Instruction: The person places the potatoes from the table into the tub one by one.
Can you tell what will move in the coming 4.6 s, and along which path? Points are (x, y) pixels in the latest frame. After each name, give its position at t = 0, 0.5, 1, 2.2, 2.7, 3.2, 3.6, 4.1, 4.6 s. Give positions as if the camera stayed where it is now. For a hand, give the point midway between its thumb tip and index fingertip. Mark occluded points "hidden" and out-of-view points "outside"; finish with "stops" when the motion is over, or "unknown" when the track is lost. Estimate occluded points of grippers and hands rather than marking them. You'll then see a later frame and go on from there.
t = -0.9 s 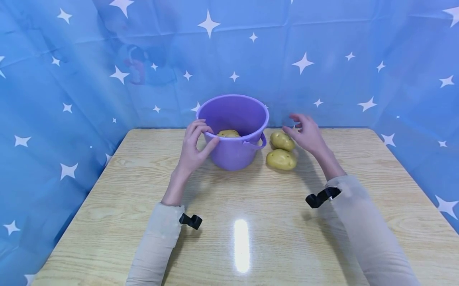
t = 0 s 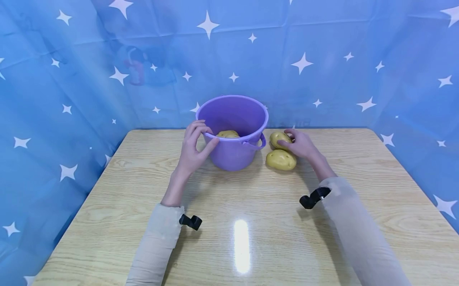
yellow potato: (281, 141) (283, 138) (285, 125) (270, 104) (256, 106) (249, 113) (240, 128) stops
right hand: (287, 136) (290, 133) (292, 121) (278, 102) (262, 105) (255, 111) (259, 115) (271, 113) (282, 119)

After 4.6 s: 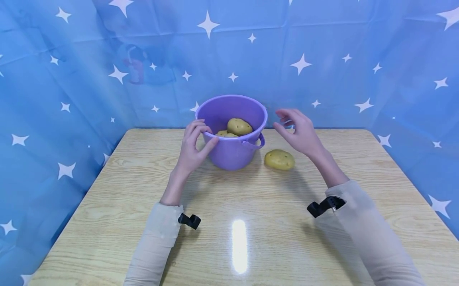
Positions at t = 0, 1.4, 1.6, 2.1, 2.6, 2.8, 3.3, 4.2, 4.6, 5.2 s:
yellow potato: (279, 160) (279, 160) (279, 160) (278, 159) (282, 146) (284, 140) (289, 123) (268, 108) (250, 110) (236, 124)
right hand: (281, 119) (282, 151) (280, 155) (279, 158) (283, 145) (286, 138) (290, 121) (268, 106) (250, 109) (237, 116)

